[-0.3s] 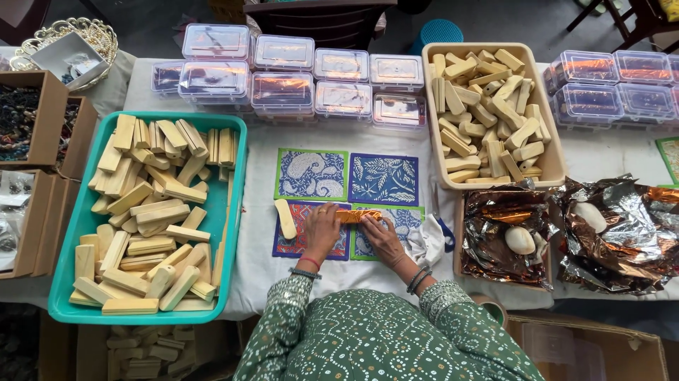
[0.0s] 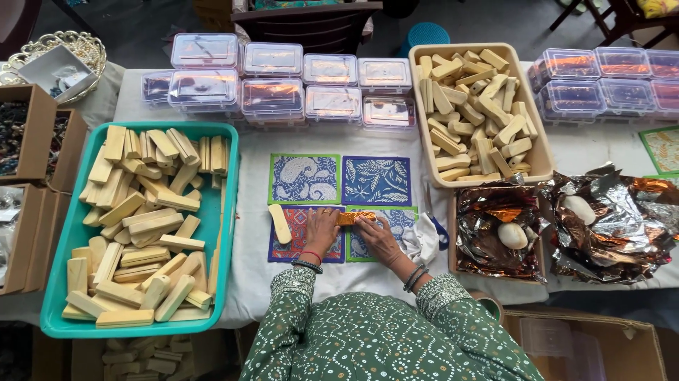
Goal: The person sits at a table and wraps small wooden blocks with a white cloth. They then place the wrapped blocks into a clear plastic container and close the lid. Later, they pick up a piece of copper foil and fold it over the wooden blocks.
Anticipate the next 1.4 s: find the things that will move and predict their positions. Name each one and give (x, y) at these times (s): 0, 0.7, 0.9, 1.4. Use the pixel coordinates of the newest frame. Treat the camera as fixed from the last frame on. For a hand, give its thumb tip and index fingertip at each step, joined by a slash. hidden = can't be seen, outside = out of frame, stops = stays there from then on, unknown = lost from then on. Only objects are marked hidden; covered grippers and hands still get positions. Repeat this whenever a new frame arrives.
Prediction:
copper foil-wrapped block: (354, 218) (302, 197) (274, 198) (263, 217)
left hand: (340, 228)/(338, 210) (305, 213)/(296, 213) (279, 215)/(274, 220) (270, 232)/(258, 233)
right hand: (367, 235)/(357, 228) (337, 239)/(335, 225) (294, 252)/(284, 229) (283, 246)/(281, 228)

